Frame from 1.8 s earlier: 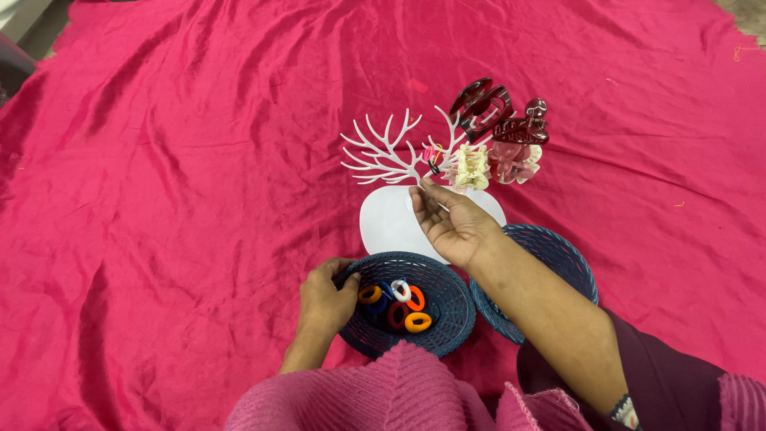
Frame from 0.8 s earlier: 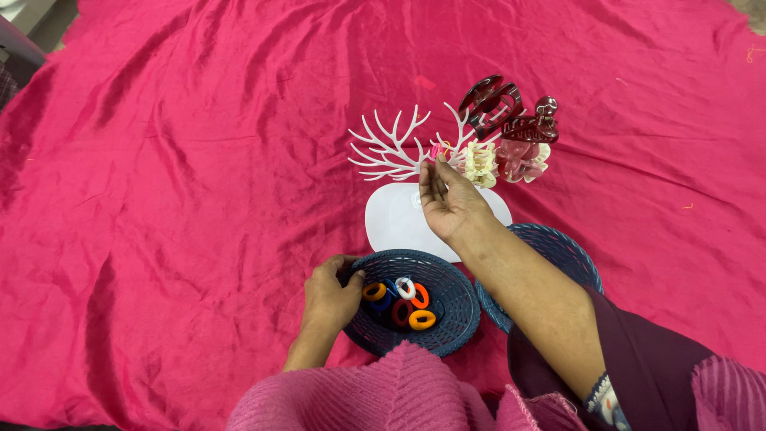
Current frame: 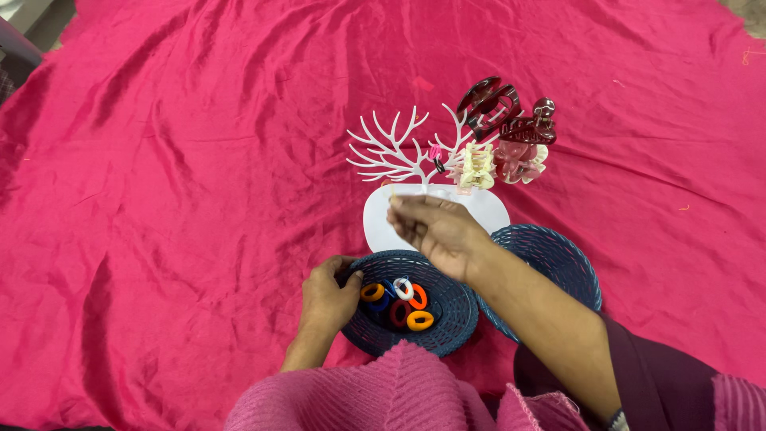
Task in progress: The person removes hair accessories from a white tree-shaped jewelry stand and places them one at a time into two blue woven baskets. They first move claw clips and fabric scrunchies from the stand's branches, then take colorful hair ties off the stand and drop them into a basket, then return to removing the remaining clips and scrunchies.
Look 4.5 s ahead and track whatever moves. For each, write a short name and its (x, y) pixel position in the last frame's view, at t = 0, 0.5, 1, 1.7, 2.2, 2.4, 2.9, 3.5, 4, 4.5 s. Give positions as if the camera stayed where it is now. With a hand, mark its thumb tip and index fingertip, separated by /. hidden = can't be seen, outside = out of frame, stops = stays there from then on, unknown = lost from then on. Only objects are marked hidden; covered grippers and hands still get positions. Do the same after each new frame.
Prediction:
small yellow hair tie: (393, 199) (418, 284) (431, 302) stops
small black hair tie: (439, 165) (439, 165) (439, 165) (437, 163) (438, 159) (437, 159) (434, 164) (413, 262) hidden hidden
right hand: (402, 203)/(400, 204) (414, 269)/(415, 264) (444, 174)/(435, 181) (446, 166)/(442, 168) (447, 163)/(442, 165) (444, 164)/(440, 166) (442, 169)/(438, 170) (418, 255)/(416, 255) (400, 225)/(400, 218) (418, 146)/(427, 132)

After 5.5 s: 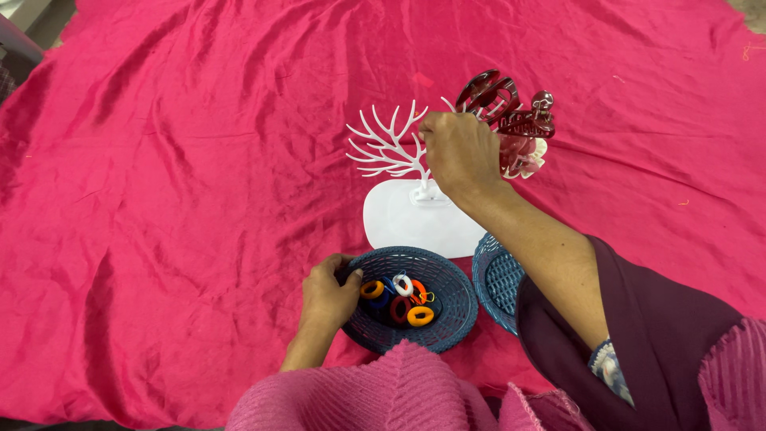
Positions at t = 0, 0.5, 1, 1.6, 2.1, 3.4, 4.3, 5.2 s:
small pink hair tie: hidden (410, 269) (442, 296) stops
small pink hair ties: (430, 147) (430, 147) (430, 147) (430, 150) (432, 149) (416, 270) (426, 277) (426, 277)
right hand: (427, 128)/(426, 133) (411, 265)/(417, 262) (437, 167)/(442, 159) (427, 150)/(438, 158) (436, 149)/(437, 157) (424, 271)/(426, 269) (444, 258)/(451, 251) (476, 105)/(467, 58)

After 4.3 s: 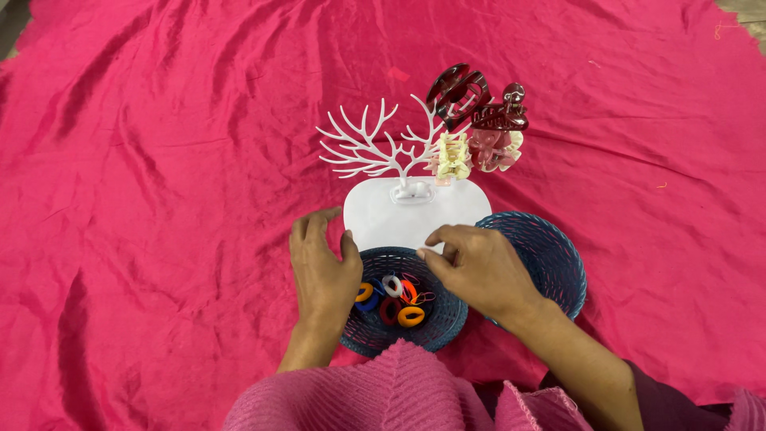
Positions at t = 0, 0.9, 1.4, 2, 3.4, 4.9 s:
dark red oval claw clip: (458, 95) (458, 95) (443, 94) (443, 98) (468, 93) (523, 280)
left hand: (347, 234)/(335, 210) (386, 158)/(365, 91) (391, 165)/(363, 87) (391, 167)/(360, 88) (379, 169)/(360, 91) (405, 157)/(406, 78)
right hand: (424, 254)/(431, 247) (446, 99)/(434, 51) (454, 88)/(433, 63) (442, 98)/(427, 74) (497, 108)/(463, 73) (542, 185)/(542, 174)

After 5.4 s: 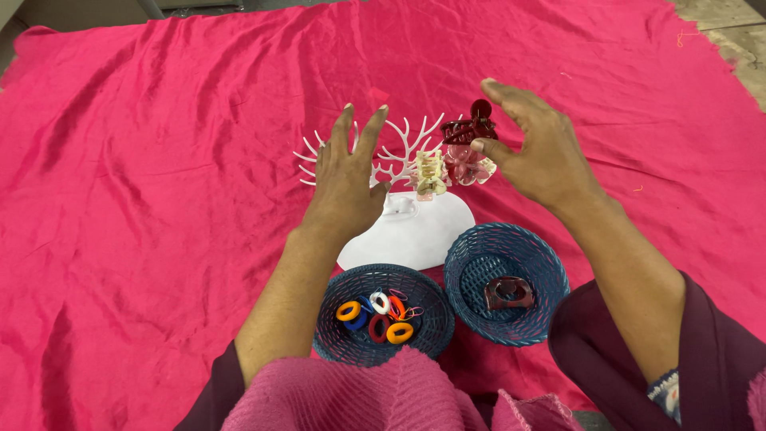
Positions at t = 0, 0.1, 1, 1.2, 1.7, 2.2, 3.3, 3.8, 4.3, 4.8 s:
dark red arched claw clip: (470, 127) (470, 126) (470, 130) (477, 123) (527, 111) (515, 163) (495, 285) (485, 277) stops
right hand: (477, 145)/(485, 83) (475, 146)/(475, 92) (487, 130)/(474, 101) (499, 119)/(488, 91) (547, 116)/(547, 99) (539, 171)/(528, 168) (499, 285)/(498, 264) (458, 225)/(469, 209) (411, 198)/(465, 189) (408, 186)/(449, 183)

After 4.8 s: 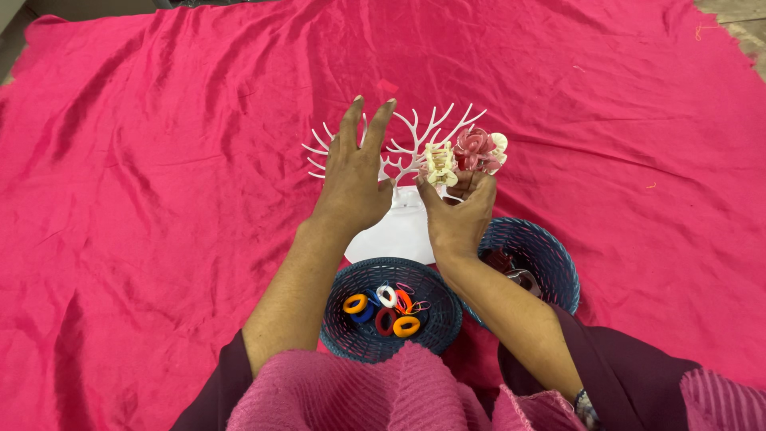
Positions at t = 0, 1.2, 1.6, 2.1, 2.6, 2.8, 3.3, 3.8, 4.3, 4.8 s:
cream floral claw clip: (439, 164) (431, 181) (443, 211) (498, 247) (507, 270) (525, 277) stops
right hand: (416, 181)/(457, 178) (427, 199)/(444, 202) (457, 222)/(458, 217) (518, 239)/(507, 240) (525, 267)/(518, 252) (536, 270)/(524, 246) (488, 188)/(509, 172) (460, 166)/(490, 158) (462, 171)/(488, 165) (482, 171)/(496, 167)

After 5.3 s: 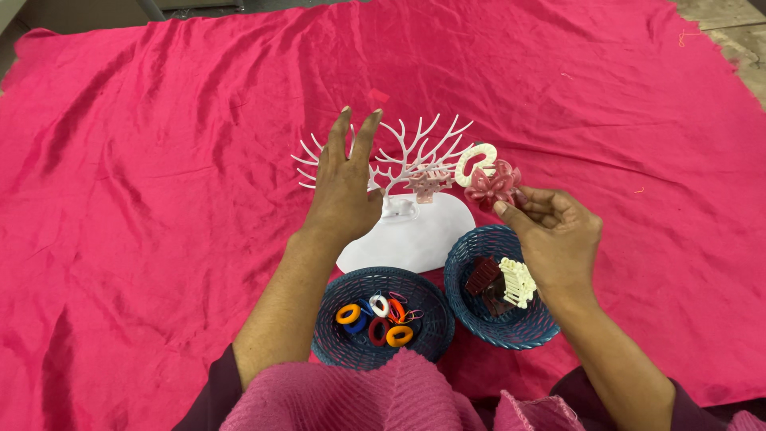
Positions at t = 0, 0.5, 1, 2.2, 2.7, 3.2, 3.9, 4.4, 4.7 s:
pink flower claw clip: (494, 184) (516, 231) (519, 249) hidden hidden (523, 262) stops
right hand: (502, 205)/(515, 196) (535, 232)/(534, 225) (540, 247)/(537, 244) (478, 288)/(504, 232) (485, 214)/(512, 186) (486, 171)/(500, 162) (486, 168)/(486, 164) stops

